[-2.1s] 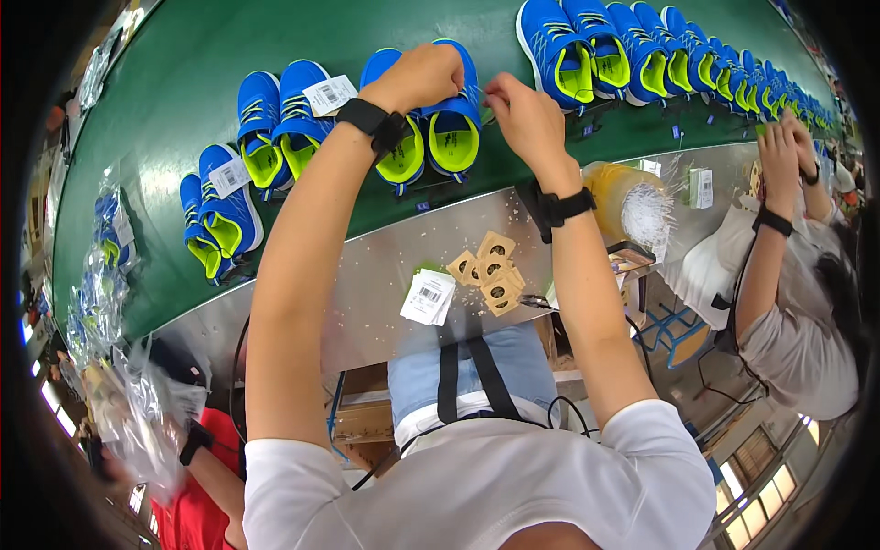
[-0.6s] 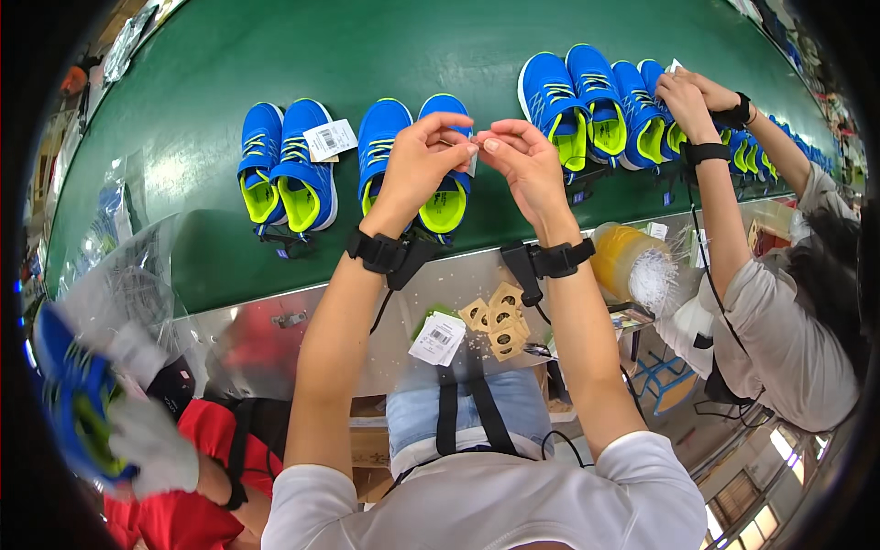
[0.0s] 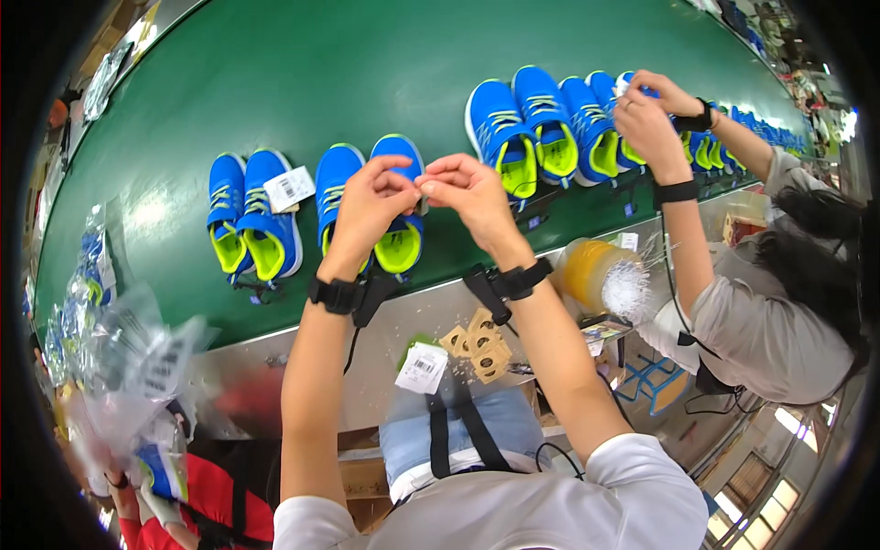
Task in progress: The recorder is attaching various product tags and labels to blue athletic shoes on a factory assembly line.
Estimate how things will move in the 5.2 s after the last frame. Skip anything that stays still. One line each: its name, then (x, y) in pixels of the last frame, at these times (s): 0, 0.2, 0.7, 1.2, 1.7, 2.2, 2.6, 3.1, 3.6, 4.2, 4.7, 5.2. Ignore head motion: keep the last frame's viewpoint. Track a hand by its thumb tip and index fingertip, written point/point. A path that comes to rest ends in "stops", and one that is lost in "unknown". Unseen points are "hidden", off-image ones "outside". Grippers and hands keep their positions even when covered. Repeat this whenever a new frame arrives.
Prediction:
barcode tag and brown card bundle: (422, 201) (420, 206) (416, 204) (399, 206) (390, 209) (398, 201) stops
white and green barcode tag: (422, 367) (422, 367) (422, 367) (422, 367) (422, 367) (422, 367) (422, 367) (452, 348) (421, 351) (520, 338) (594, 299) (652, 256)
pair of blue athletic shoes: (523, 129) (523, 129) (523, 129) (523, 129) (523, 129) (508, 137) (502, 170) stops
left hand: (417, 194)/(411, 165) (414, 197)/(410, 168) (407, 194)/(402, 168) (395, 198)/(389, 172) (386, 204)/(381, 173) (464, 216)/(481, 192) (460, 262)/(465, 244) (457, 343)/(442, 337) (434, 342)/(436, 337) (552, 322)/(548, 311) (624, 297)/(630, 289) (671, 255)/(674, 246)
right hand: (426, 185)/(426, 171) (422, 187)/(422, 173) (422, 181)/(422, 169) (406, 188)/(406, 178) (400, 193)/(402, 181) (543, 195)/(535, 171) (546, 246)/(541, 219) (527, 345)/(526, 338) (535, 341)/(534, 331) (645, 310)/(640, 301) (678, 256)/(685, 247) (757, 295)/(758, 285)

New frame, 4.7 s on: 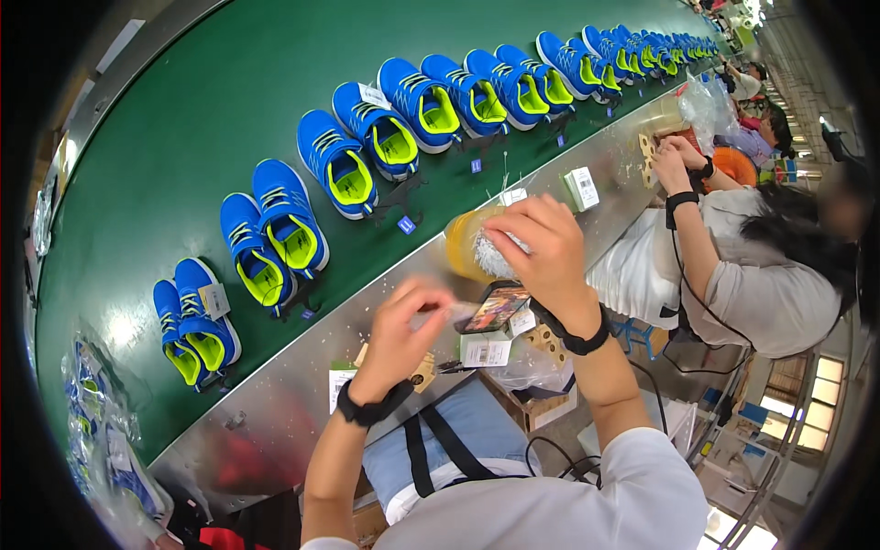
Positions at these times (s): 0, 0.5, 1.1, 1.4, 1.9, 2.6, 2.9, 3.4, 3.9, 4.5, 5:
white and green barcode tag: (447, 313) (499, 236) (449, 257) (354, 259) hidden hidden hidden hidden hidden hidden hidden
left hand: (446, 312)/(449, 302) (486, 239)/(487, 226) (441, 255)/(435, 247) (392, 308)/(397, 288) (311, 282)/(299, 254) (259, 233)/(262, 227) (257, 230)/(259, 225) (259, 229)/(260, 224) (234, 227)/(242, 220) (257, 225)/(244, 204) (260, 231)/(248, 206)
right hand: (498, 235)/(499, 221) (644, 242)/(641, 226) (467, 258)/(468, 220) (409, 274)/(399, 269) (333, 252)/(336, 250) (290, 230)/(292, 214) (287, 228)/(285, 218) (275, 224)/(277, 219) (268, 206)/(263, 205) (264, 214)/(267, 206) (268, 221)/(272, 211)

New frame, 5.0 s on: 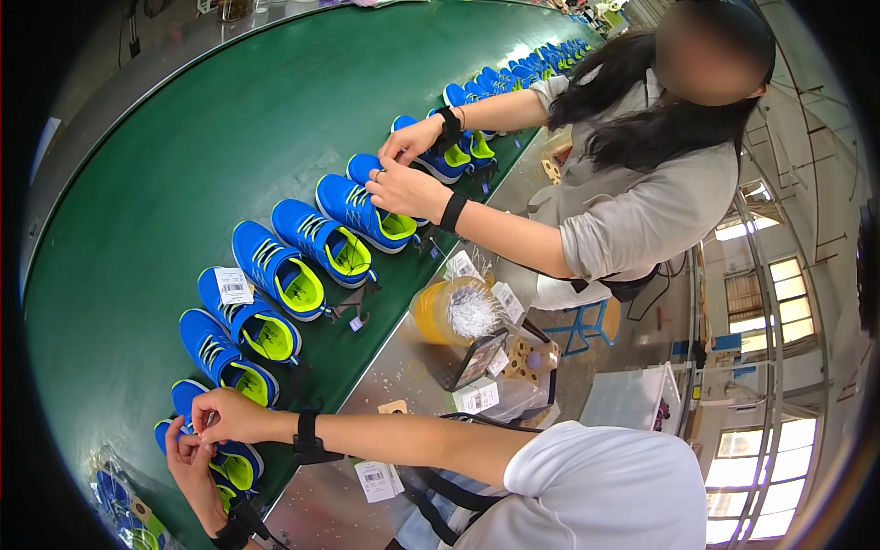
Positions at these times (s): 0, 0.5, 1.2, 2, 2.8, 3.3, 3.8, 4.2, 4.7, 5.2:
white and green barcode tag: (378, 480) (378, 480) (378, 480) (378, 480) (378, 480) (393, 444) (427, 435) (467, 392) (474, 350) (502, 316)
left hand: (204, 441)/(181, 416) (206, 438)/(183, 416) (207, 440)/(186, 419) (206, 438)/(187, 424) (296, 451)/(305, 453) (385, 436)/(376, 435) (408, 436)/(402, 430) (447, 401)/(443, 396) (445, 362)/(439, 353) (474, 331)/(472, 322)
right hand: (207, 441)/(204, 431) (206, 434)/(204, 428) (205, 434)/(201, 425) (202, 427)/(200, 418) (322, 390)/(315, 380) (454, 407)/(442, 404) (451, 397)/(445, 392) (461, 382)/(450, 379) (551, 237)/(539, 237) (594, 220)/(587, 212)

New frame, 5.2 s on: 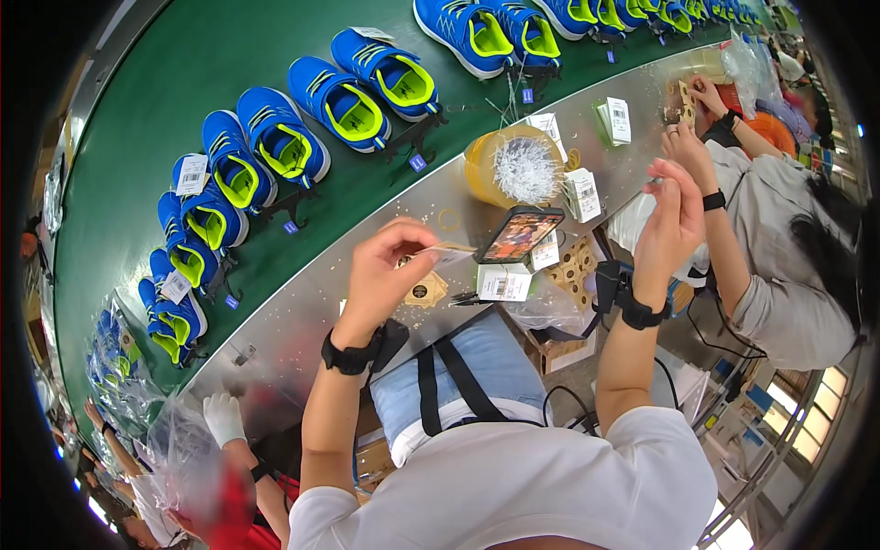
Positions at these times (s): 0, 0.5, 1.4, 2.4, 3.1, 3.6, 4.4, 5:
white and green barcode tag: (447, 253) (461, 218) (377, 182) (403, 186) hidden hidden (295, 144) (298, 155)
pair of blue athletic shoes: (263, 147) (263, 147) (263, 147) (252, 147) (260, 180) stops
left hand: (435, 253)/(435, 241) (454, 201)/(446, 182) (421, 227)/(426, 211) (336, 165)/(296, 138) (286, 160)/(284, 154) (301, 148)/(296, 144) (271, 154)/(275, 145) (282, 160)/(266, 136)
right hand: (669, 177)/(664, 161) (506, 210)/(508, 159) (443, 201)/(435, 199) (411, 169)/(397, 158) (326, 136)/(325, 136) (319, 135)/(319, 137) (300, 123)/(292, 120) (282, 146)/(280, 138)

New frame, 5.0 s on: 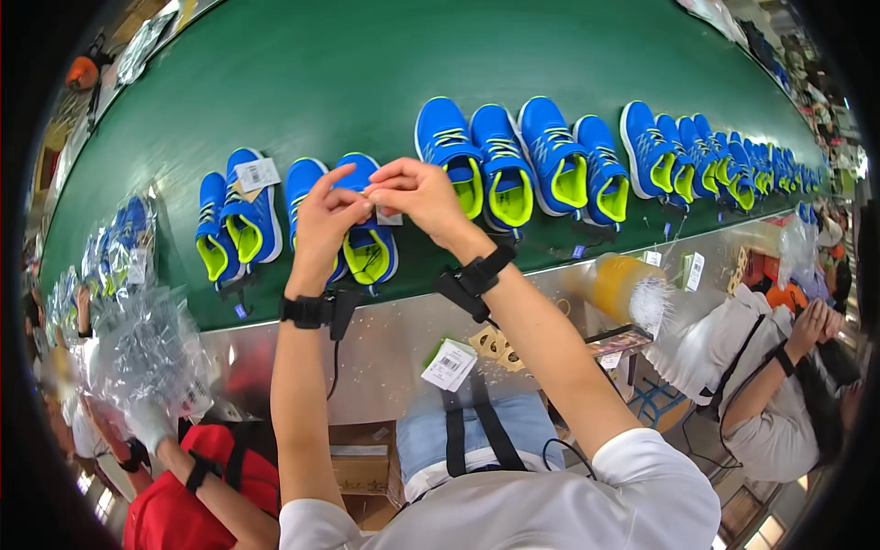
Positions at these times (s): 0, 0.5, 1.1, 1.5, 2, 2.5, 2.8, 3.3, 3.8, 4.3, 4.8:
white and green barcode tag: (389, 213) (374, 223) stops
white and green barcode tag: (448, 366) (448, 366) (456, 367) (456, 369) (526, 392) (569, 364) (569, 362) (635, 395) (614, 374) (630, 336) (641, 260)
left hand: (367, 205)/(356, 168) (360, 206)/(346, 179) (449, 358)/(433, 347) (438, 353)/(435, 352) (489, 376)/(494, 370) (531, 341)/(531, 326) (537, 349)/(538, 334) (612, 385)/(617, 382) (582, 363)/(582, 347) (566, 322)/(563, 312) (583, 240)/(575, 221)
right hand: (374, 193)/(373, 181) (420, 199)/(424, 180) (518, 281)/(526, 254) (523, 367)/(534, 355) (537, 377)/(537, 371) (706, 258)/(701, 252) (694, 243)/(690, 240) (656, 364)/(655, 358) (637, 344)/(636, 336) (636, 266)/(624, 259) (650, 259)/(651, 228)

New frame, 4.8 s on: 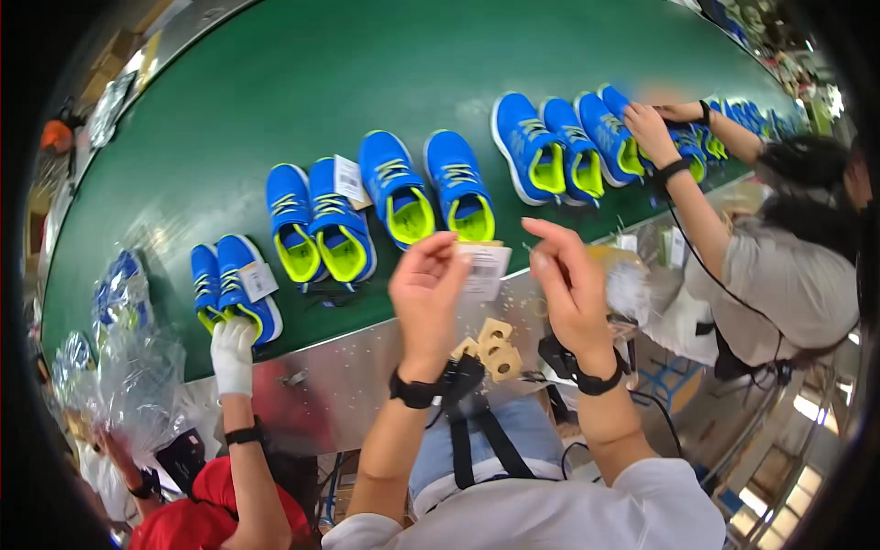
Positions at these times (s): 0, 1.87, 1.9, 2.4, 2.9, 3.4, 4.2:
white and green barcode tag: (480, 271) hidden hidden hidden (471, 171) (474, 169) (481, 175)
left hand: (457, 260)/(446, 243) (446, 176)/(446, 173) (446, 177)/(447, 174) (454, 176)/(451, 170) (453, 161)/(456, 154) (474, 170)/(462, 152) (485, 218)/(480, 218)
right hand: (529, 260)/(518, 229) (481, 182)/(470, 177) (480, 180)/(470, 175) (473, 169)/(475, 164) (490, 158)/(476, 151) (484, 161)/(476, 150) (550, 249)/(548, 239)

